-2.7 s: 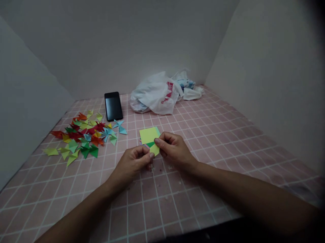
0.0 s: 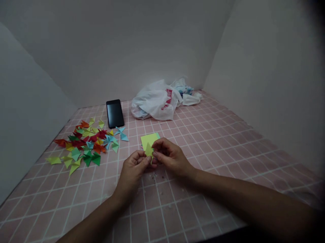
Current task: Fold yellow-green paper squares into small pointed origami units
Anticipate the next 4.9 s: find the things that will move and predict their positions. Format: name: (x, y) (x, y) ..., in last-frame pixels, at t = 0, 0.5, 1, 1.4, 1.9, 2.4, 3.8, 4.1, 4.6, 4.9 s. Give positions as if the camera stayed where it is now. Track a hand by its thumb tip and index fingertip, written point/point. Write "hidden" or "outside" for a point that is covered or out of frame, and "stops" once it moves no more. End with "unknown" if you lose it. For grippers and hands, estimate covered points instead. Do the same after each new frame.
yellow-green folded origami paper: (149, 151) (150, 151) (152, 153) (151, 157) (151, 154) (151, 157) (152, 156) (152, 156) (151, 158) (151, 159)
left hand: (154, 156)/(150, 156) (155, 157)/(150, 160) (155, 157)/(151, 159) (152, 156)/(146, 153) (152, 155)/(145, 152) (150, 156)/(147, 155) (150, 158)/(149, 155) (151, 157)/(149, 154) (150, 154)/(150, 155) (149, 155)/(149, 157)
right hand: (153, 153)/(153, 149) (153, 153)/(151, 147) (152, 153)/(155, 154) (151, 155)/(153, 149) (151, 155)/(153, 148) (152, 156)/(152, 152) (154, 154)/(155, 149) (153, 153)/(155, 149) (152, 155)/(154, 153) (152, 156)/(153, 156)

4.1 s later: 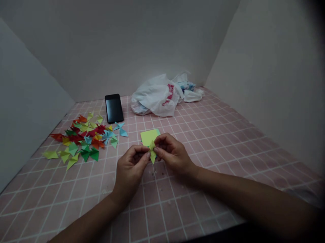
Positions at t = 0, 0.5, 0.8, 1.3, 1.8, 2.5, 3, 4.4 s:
yellow-green folded origami paper: (152, 153) (152, 154) (151, 155) (150, 156) (150, 156) (149, 153) (152, 149) (148, 147)
right hand: (153, 149)/(156, 145) (152, 152)/(154, 149) (152, 153)/(153, 152) (151, 154)/(151, 154) (152, 151)/(150, 153) (154, 151)/(153, 155) (159, 145)/(157, 149) (151, 149)/(153, 148)

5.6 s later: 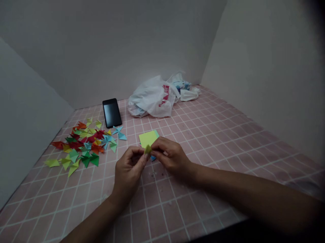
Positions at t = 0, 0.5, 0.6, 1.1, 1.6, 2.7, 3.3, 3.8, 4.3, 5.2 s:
yellow-green folded origami paper: (148, 150) (147, 154) (147, 154) (147, 154) (148, 156) (150, 161) (150, 160) (149, 153) (149, 147) (148, 151)
left hand: (150, 154)/(147, 153) (146, 156)/(147, 158) (146, 157)/(147, 158) (146, 157)/(147, 158) (144, 159)/(146, 160) (144, 163)/(148, 166) (146, 160)/(148, 167) (146, 157)/(147, 159) (148, 154)/(147, 145) (147, 153)/(147, 154)
right hand: (151, 152)/(151, 156) (151, 154)/(151, 153) (151, 155)/(150, 154) (152, 154)/(150, 154) (153, 154)/(152, 157) (157, 157)/(154, 162) (156, 157)/(152, 158) (152, 155)/(151, 157) (150, 152)/(154, 155) (150, 148)/(153, 150)

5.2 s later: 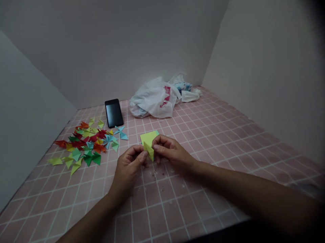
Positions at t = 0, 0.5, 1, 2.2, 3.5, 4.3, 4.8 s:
right hand: (152, 148)/(154, 149) (150, 148)/(152, 154) (150, 149)/(152, 155) (152, 154)/(153, 157) (148, 156)/(154, 160) (154, 151)/(148, 151) (150, 155)/(148, 153)

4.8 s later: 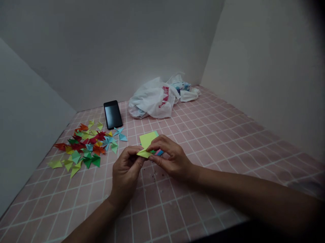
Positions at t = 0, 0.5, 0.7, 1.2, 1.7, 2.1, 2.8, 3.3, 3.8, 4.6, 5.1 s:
yellow-green folded origami paper: (144, 153) (150, 155) (148, 154) (147, 154) (152, 159) (151, 160) (152, 160) (153, 162) (156, 168) (150, 157) (145, 151)
left hand: (145, 155)/(144, 154) (150, 156)/(149, 154) (148, 155)/(143, 152) (148, 155)/(147, 157) (152, 157)/(149, 163) (151, 157)/(150, 164) (152, 159)/(151, 164) (154, 160)/(151, 165) (156, 161)/(153, 166) (151, 154)/(147, 152) (145, 152)/(141, 151)
right hand: (148, 157)/(147, 154) (153, 147)/(153, 153) (149, 153)/(152, 155) (150, 156)/(155, 159) (149, 152)/(153, 158) (148, 153)/(152, 158) (151, 156)/(154, 159) (150, 154)/(154, 160) (148, 156)/(155, 163) (149, 150)/(153, 156) (151, 152)/(146, 153)

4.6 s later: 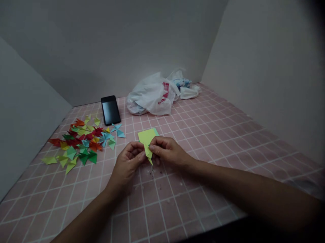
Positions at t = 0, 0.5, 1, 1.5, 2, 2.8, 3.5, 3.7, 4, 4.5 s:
yellow-green folded origami paper: (149, 154) (144, 148) (141, 148) (140, 149) (145, 151) stops
left hand: (149, 151)/(145, 149) (144, 148)/(139, 148) (143, 150)/(140, 149) (141, 150)/(140, 148) (144, 154)/(144, 153) (144, 153)/(146, 153) (143, 154)/(147, 154) (143, 154)/(146, 155) (142, 154)/(145, 156) (141, 152)/(144, 157)
right hand: (148, 147)/(152, 153) (149, 149)/(144, 150) (147, 151)/(143, 149) (147, 153)/(142, 155) (147, 154)/(143, 151) (148, 152)/(145, 152) (149, 152)/(148, 155) (150, 152)/(148, 156) (152, 154)/(151, 158) (153, 152)/(152, 155)

